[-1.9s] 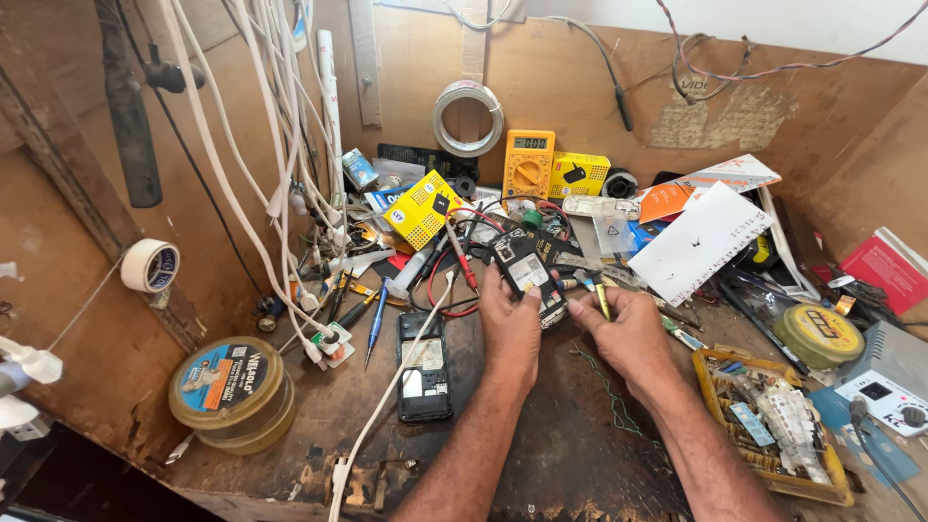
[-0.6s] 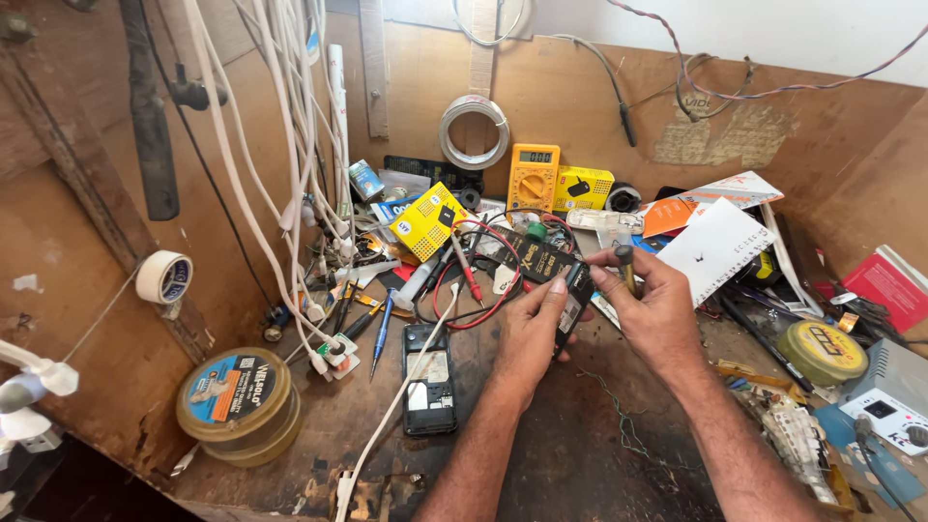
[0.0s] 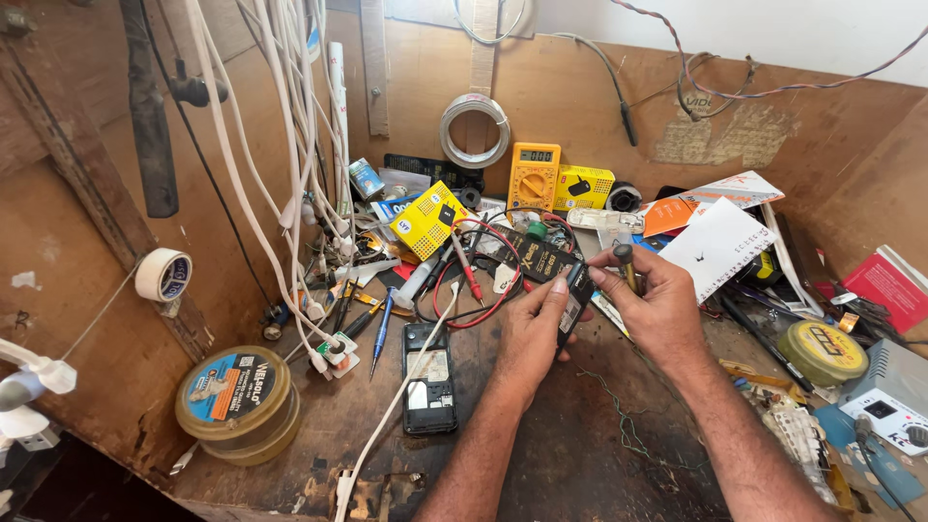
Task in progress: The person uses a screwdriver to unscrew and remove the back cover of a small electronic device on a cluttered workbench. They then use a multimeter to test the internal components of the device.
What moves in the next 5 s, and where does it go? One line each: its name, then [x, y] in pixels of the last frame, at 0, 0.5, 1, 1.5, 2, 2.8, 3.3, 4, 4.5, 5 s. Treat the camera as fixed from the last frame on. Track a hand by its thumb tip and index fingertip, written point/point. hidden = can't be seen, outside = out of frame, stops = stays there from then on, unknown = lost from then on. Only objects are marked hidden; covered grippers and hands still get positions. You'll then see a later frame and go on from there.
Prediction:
black phone with open back: [571, 302] [588, 294] [591, 292] [587, 291] [564, 312] [568, 323] stops
yellow screwdriver with black cap: [628, 270] [631, 264] [636, 268] [637, 285] [642, 282] [614, 245] [600, 251] [591, 241] [595, 232] [601, 232]
left hand: [561, 282]/[577, 276] [580, 285]/[582, 278] [587, 289]/[588, 279] [577, 285]/[583, 275] [548, 282]/[563, 254] [546, 288]/[562, 258] [547, 287]/[563, 258] [550, 292]/[562, 263] stops
right hand: [596, 276]/[595, 266] [599, 277]/[607, 270] [603, 281]/[611, 277] [606, 291]/[610, 293] [644, 257]/[630, 257] [609, 246]/[653, 209] [595, 254]/[636, 220] [583, 231]/[614, 191] [596, 226]/[622, 181] [591, 239]/[631, 188]

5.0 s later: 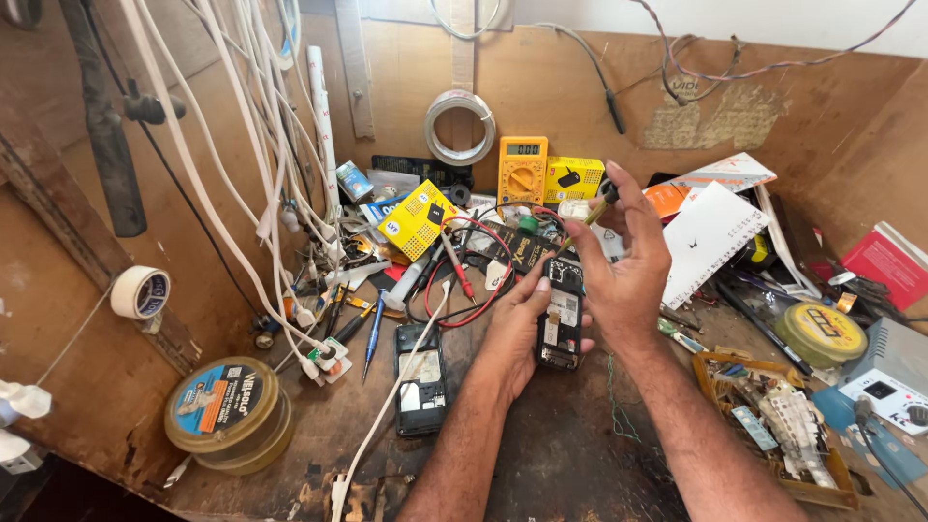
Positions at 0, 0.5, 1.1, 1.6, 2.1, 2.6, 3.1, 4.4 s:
black phone with open back: [560, 313] [562, 313] [562, 305] [528, 307] [540, 290] [539, 289] [538, 289] [541, 296]
yellow screwdriver with black cap: [583, 222] [643, 234] [679, 269] [641, 266] [649, 288] hidden hidden hidden
left hand: [544, 281]/[555, 253] [553, 282]/[557, 252] [576, 313]/[560, 292] [499, 280]/[537, 285] [523, 288]/[526, 262] [517, 286]/[520, 261] [512, 283]/[523, 264] [573, 317]/[525, 278]
right hand: [573, 230]/[610, 176] [646, 234]/[695, 185] [679, 253]/[707, 222] [634, 263]/[645, 253] [655, 299]/[664, 276] [598, 312]/[618, 311] [601, 313]/[622, 306] [603, 297]/[612, 290]

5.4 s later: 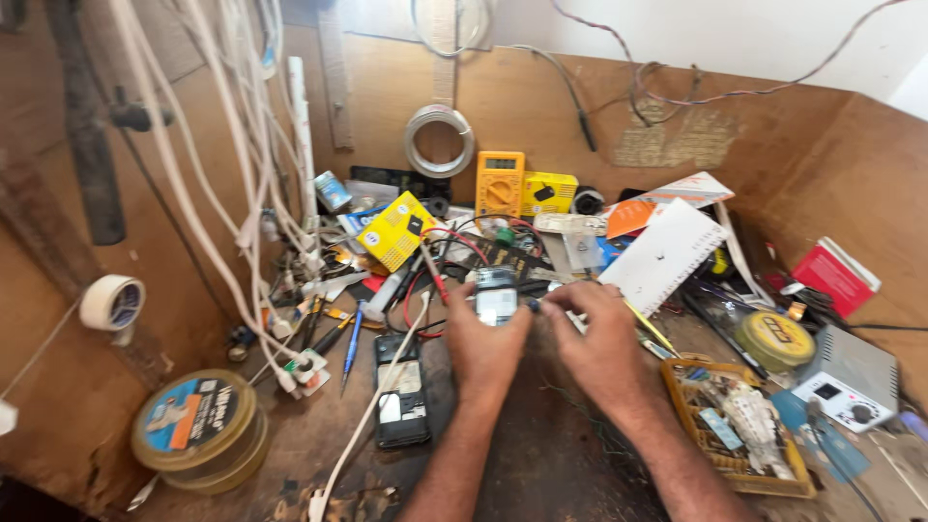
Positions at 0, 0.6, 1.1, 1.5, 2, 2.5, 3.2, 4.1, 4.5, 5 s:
left hand: [522, 304]/[472, 279] [507, 295]/[463, 277] [498, 316]/[468, 270] [501, 316]/[474, 269] [486, 306]/[471, 267] [515, 304]/[502, 273] stops
right hand: [550, 310]/[553, 304] [535, 345]/[530, 341] [629, 305]/[632, 304] [628, 316]/[633, 312] [643, 329]/[657, 326] [686, 308]/[692, 309] [721, 354]/[731, 356] [739, 398]/[799, 380] [683, 433]/[771, 368] [713, 432]/[803, 367]

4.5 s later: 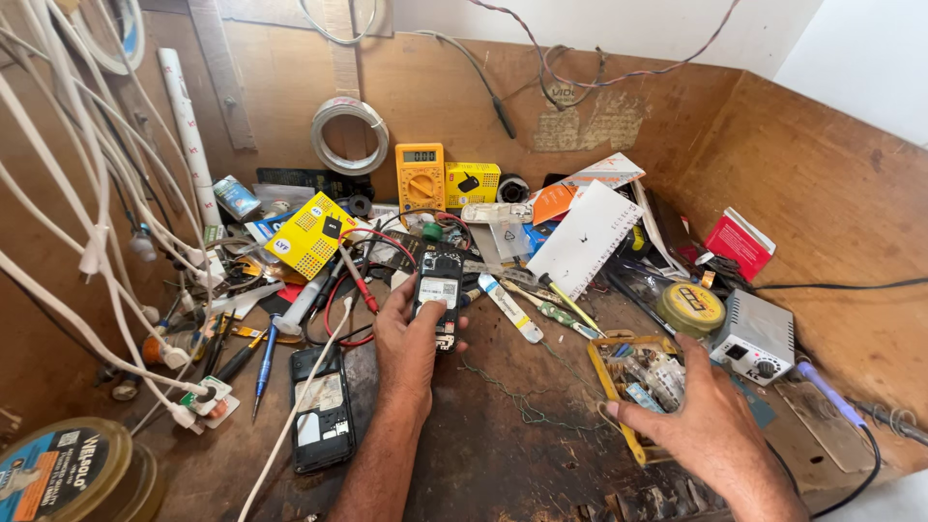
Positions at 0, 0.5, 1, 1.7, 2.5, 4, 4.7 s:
black phone with open back: [436, 296] [434, 294] [423, 294] [478, 319] [407, 288] [452, 299] [445, 299]
small metal pry tool with blue band: hidden hidden hidden [515, 317] [560, 326] [515, 269] [512, 292]
left hand: [439, 301]/[424, 274] [438, 298]/[425, 274] [381, 283]/[411, 270] [461, 304]/[471, 290] [379, 277]/[402, 272] [419, 292]/[437, 285] [448, 317]/[441, 280]
right hand: [615, 410]/[688, 336] [642, 404]/[715, 332] [625, 378]/[691, 327] [522, 327]/[529, 312] [545, 326]/[544, 313] [523, 284]/[528, 277] [501, 293]/[514, 284]

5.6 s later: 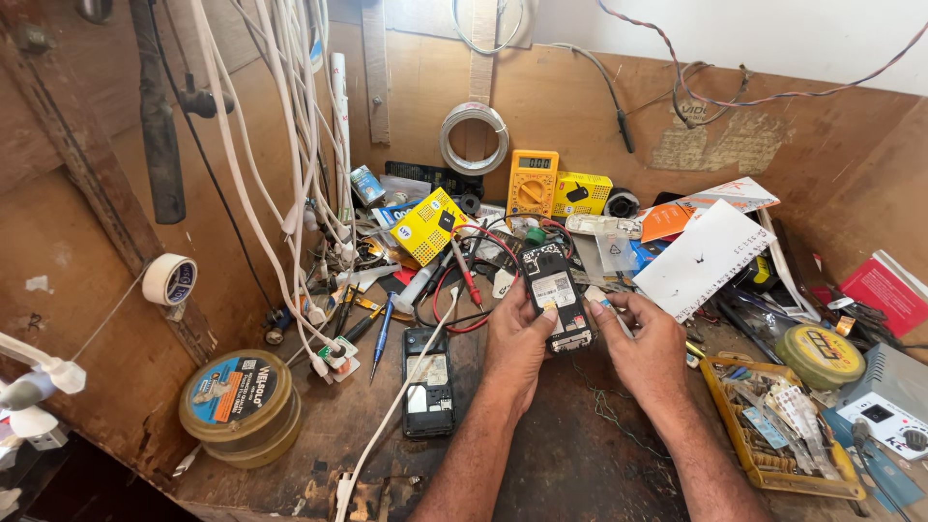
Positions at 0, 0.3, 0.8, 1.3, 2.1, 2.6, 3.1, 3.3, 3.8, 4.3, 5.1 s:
small metal pry tool with blue band: [609, 309] [607, 307] [606, 307] [606, 306] [639, 302] [605, 305] [602, 304] [602, 302] [609, 306] [579, 313] [600, 306]
left hand: [557, 313]/[548, 270] [561, 318]/[557, 272] [560, 315]/[558, 270] [558, 314]/[553, 269] [562, 324]/[549, 266] [563, 324]/[547, 273] [564, 326]/[547, 272] [565, 323]/[547, 272] [562, 325]/[544, 273] [563, 327]/[547, 277] [563, 332]/[552, 279]
right hand: [597, 306]/[608, 299] [596, 308]/[606, 301] [597, 308]/[605, 301] [597, 307]/[607, 300] [591, 306]/[606, 296] [562, 313]/[570, 305] [564, 312]/[571, 304] [565, 310]/[571, 303] [581, 296]/[580, 290] [566, 312]/[564, 296] [575, 303]/[572, 297]

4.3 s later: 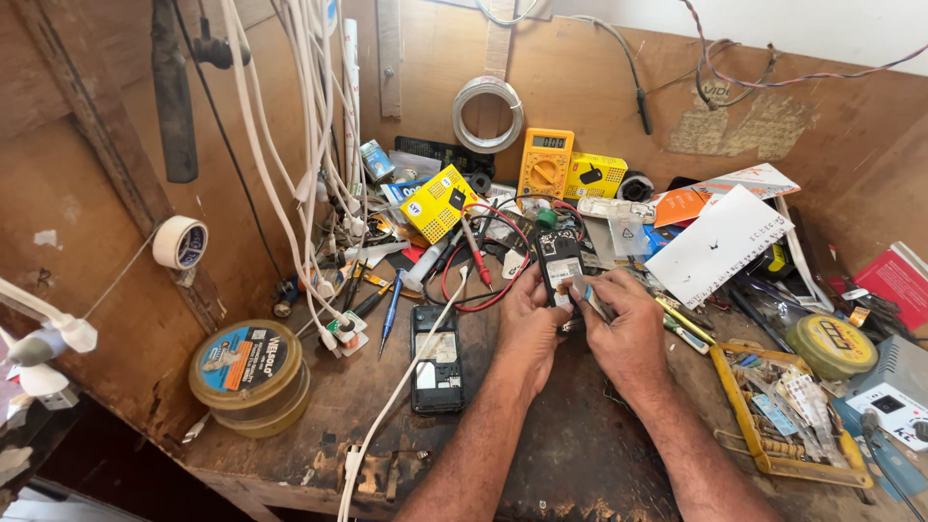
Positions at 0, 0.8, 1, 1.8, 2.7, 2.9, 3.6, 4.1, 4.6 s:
small metal pry tool with blue band: [590, 296] [612, 290] [602, 299] [609, 296] [592, 290] [588, 292] [595, 291] [632, 274] [606, 278]
left hand: [572, 310]/[557, 259] [571, 315]/[562, 262] [572, 315]/[562, 260] [570, 316]/[562, 262] [576, 310]/[572, 261] [574, 315]/[574, 263] [572, 316]/[568, 265] [568, 315]/[561, 267] [549, 281]/[544, 262]
right hand: [577, 295]/[575, 278] [586, 285]/[584, 280] [577, 289]/[579, 280] [585, 286]/[584, 282] [571, 294]/[586, 283] [571, 295]/[585, 284] [574, 294]/[589, 284] [617, 266]/[618, 289] [611, 281]/[618, 273]

